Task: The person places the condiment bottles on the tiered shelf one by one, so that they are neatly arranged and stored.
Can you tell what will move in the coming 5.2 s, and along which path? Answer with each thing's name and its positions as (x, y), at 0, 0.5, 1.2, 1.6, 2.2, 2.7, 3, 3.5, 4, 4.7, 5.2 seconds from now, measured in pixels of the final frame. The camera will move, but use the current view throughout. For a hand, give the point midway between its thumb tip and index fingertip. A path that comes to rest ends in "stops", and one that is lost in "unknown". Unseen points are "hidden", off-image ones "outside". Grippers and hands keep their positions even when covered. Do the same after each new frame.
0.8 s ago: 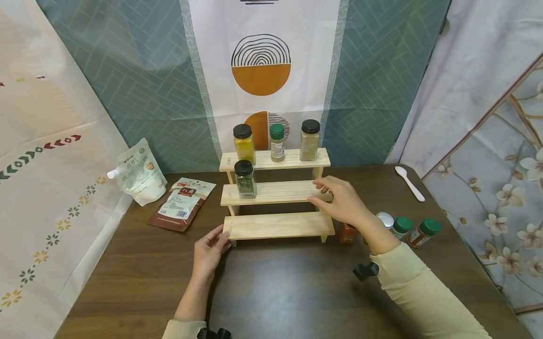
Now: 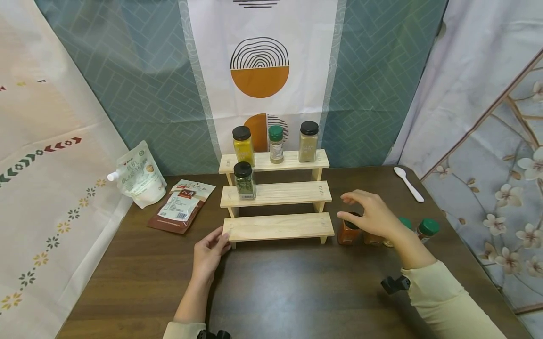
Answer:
black-lidded jar of red spice: (349, 230) (350, 229) (351, 222) (344, 204) (327, 189) (310, 182) (298, 181) (282, 180) stops
right hand: (338, 208) (346, 224) (349, 214) (343, 197) (325, 180) (305, 174) (292, 172) (275, 170) (271, 169) (299, 181) (322, 190)

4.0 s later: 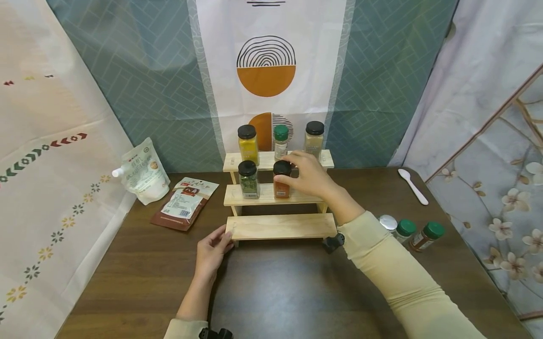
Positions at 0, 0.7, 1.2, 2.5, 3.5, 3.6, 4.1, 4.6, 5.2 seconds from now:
silver-lidded jar of orange-brown spice: (386, 225) (386, 225) (386, 225) (386, 225) (381, 231) (379, 228) (371, 209) (355, 189) (330, 180)
right hand: (275, 169) (303, 181) (327, 190) (376, 216) (377, 223) (376, 220) (368, 202) (354, 181) (327, 171)

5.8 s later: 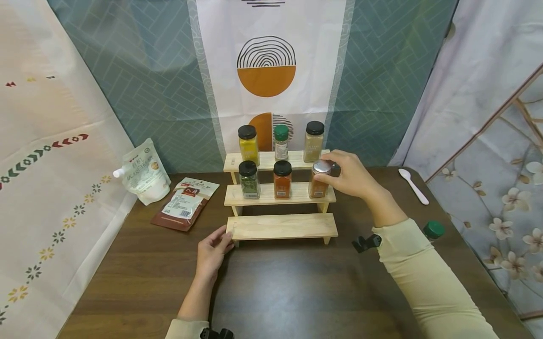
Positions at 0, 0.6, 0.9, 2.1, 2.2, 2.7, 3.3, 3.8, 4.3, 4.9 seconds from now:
small green-capped bottle of pale spice: (398, 237) (398, 237) (398, 237) (398, 237) (398, 237) (401, 235) (384, 224) (357, 215) (331, 215) (298, 216)
right hand: (315, 170) (330, 175) (344, 184) (399, 217) (400, 220) (399, 228) (385, 219) (356, 211) (326, 211) (291, 212)

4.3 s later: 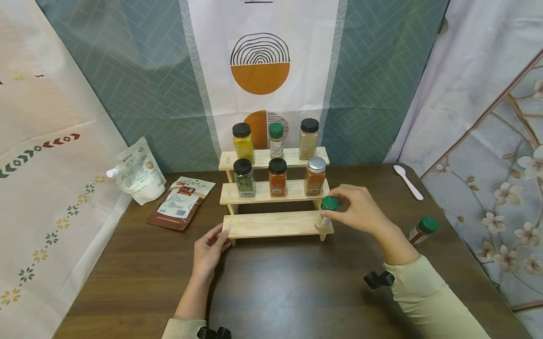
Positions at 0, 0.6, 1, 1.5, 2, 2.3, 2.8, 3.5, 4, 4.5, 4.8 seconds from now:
small green-capped bottle of pale spice: (326, 212) (293, 213) (271, 212) (264, 211) stops
small green-capped bottle of red spice: (423, 231) (423, 231) (423, 231) (423, 231) (423, 231) (423, 231) (423, 231) (423, 231) (420, 231) (415, 230) (401, 223)
right hand: (322, 208) (287, 209) (263, 208) (257, 205) (278, 213) (295, 216) (333, 215) (396, 213) (425, 221) (420, 222) (405, 217)

